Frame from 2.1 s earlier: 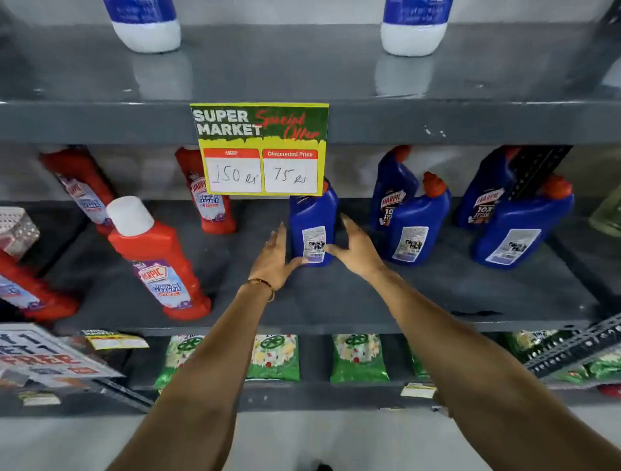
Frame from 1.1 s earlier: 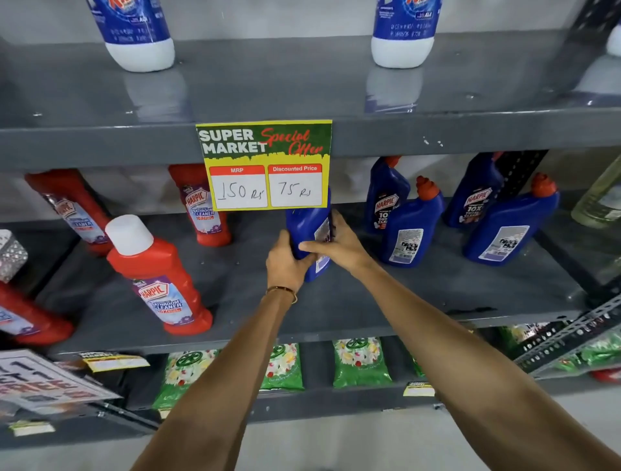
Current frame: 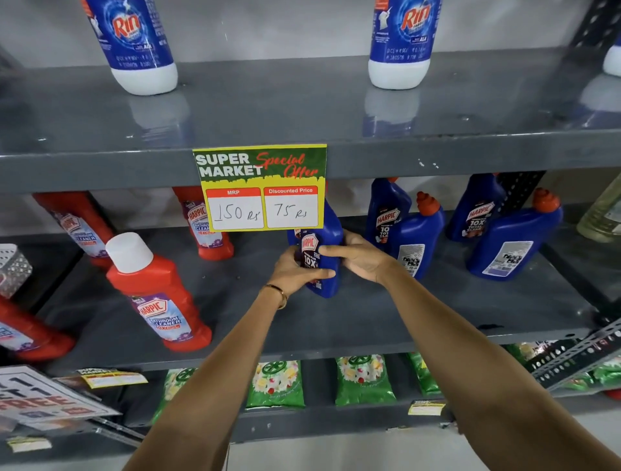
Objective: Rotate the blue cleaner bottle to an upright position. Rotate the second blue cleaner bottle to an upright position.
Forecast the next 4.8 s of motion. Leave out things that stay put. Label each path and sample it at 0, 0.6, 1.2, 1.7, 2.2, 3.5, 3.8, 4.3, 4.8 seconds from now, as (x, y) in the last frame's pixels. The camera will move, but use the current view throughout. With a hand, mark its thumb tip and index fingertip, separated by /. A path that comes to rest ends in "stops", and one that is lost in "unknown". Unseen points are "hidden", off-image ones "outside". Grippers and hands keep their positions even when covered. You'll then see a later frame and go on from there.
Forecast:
blue Harpic cleaner bottle: (320, 251) (307, 251) stops
blue Harpic cleaner bottle: (416, 240) (416, 240) (416, 240) (416, 240) (412, 241) (434, 241) (424, 234) (410, 236) (407, 240)
left hand: (333, 272)/(313, 252) (313, 278)/(290, 262) (306, 291)/(281, 277) (363, 296)/(345, 282) (405, 275)/(388, 246) (431, 291)/(435, 259) (438, 273)/(416, 250) (410, 271)/(388, 250) (412, 277)/(385, 256)
right hand: (317, 253)/(310, 234) (313, 260)/(311, 235) (326, 269)/(339, 243) (404, 283)/(423, 271) (417, 265)/(423, 244) (434, 256)/(413, 224) (426, 251)/(412, 228) (423, 248)/(411, 221) (421, 251)/(408, 226)

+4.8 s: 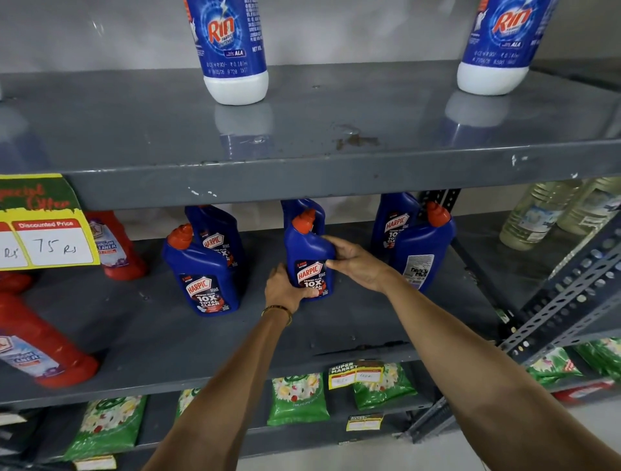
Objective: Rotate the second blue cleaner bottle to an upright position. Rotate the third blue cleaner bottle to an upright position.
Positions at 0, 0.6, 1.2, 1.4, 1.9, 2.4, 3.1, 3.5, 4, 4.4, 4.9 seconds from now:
blue Harpic cleaner bottle: (422, 249) (422, 249) (422, 249) (416, 250) (419, 240) (423, 247) (411, 244) (413, 244) (411, 245) (408, 245) (412, 251)
left hand: (319, 293)/(296, 271) (315, 302)/(292, 294) (389, 283)/(367, 267) (409, 286)/(388, 258) (423, 273)/(402, 250) (411, 280)/(398, 257) (422, 271)/(387, 254) (408, 269)/(387, 258) (409, 277)/(388, 270) (405, 284)/(387, 274) (407, 288)/(387, 279)
right hand: (324, 267)/(314, 240) (349, 275)/(356, 257) (420, 266)/(441, 254) (417, 271)/(424, 249) (428, 258)/(425, 233) (418, 264)/(417, 230) (430, 251)/(420, 228) (434, 246)/(425, 226) (423, 273)/(418, 260) (415, 281)/(412, 267) (421, 289)/(419, 275)

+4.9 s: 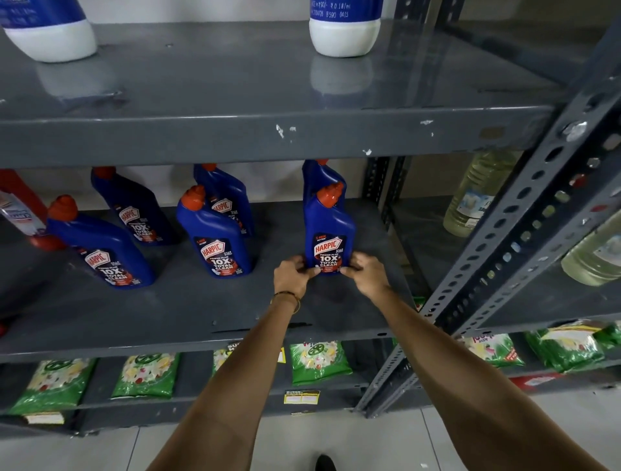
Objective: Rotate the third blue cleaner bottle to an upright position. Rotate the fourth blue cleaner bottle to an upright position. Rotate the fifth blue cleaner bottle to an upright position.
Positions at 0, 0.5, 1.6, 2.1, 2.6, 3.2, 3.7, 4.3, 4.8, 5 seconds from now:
blue Harpic cleaner bottle: (213, 236) (213, 236) (213, 236) (213, 236) (213, 236) (214, 236) (207, 258) (200, 283) stops
blue Harpic cleaner bottle: (329, 233) (336, 258) (341, 275) stops
left hand: (321, 271)/(306, 261) (326, 297)/(313, 287) (327, 321)/(314, 306) (248, 323)/(237, 304) (187, 308)/(178, 291) (213, 280)/(207, 258) (203, 292)/(200, 278) (195, 319)/(191, 302) (194, 323)/(191, 306) (184, 326)/(183, 305)
right hand: (340, 272)/(343, 258) (346, 298)/(349, 282) (353, 324)/(357, 300) (326, 338)/(345, 322) (244, 315)/(264, 296) (239, 277)/(250, 254) (233, 291)/(246, 272) (229, 318)/(240, 298) (230, 318)/(237, 300) (230, 328)/(237, 303)

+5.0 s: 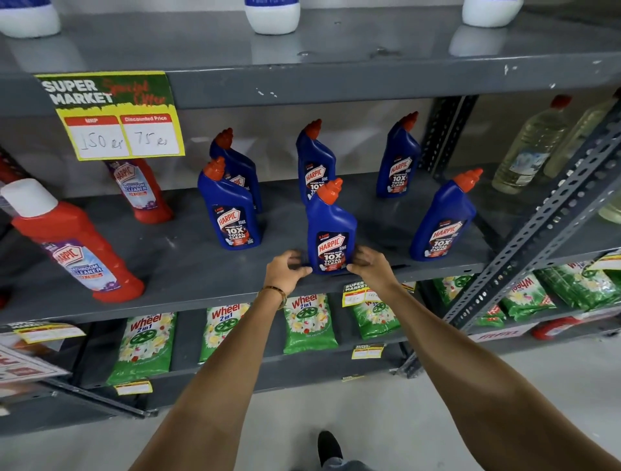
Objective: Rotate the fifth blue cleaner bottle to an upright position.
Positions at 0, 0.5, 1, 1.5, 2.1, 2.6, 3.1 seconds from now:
blue Harpic cleaner bottle: (230, 208) (230, 208) (230, 208) (231, 210) (231, 219) (227, 239) (226, 243)
left hand: (311, 269)/(301, 255) (237, 286)/(230, 276) (204, 270)/(196, 262) (221, 246)/(210, 234) (223, 253)/(221, 244) (220, 272)/(215, 263) (219, 276)/(215, 267)
right hand: (347, 270)/(347, 251) (330, 285)/(333, 284) (257, 266)/(274, 251) (250, 242)/(259, 225) (252, 248)/(260, 237) (251, 268)/(257, 262) (251, 272)/(256, 265)

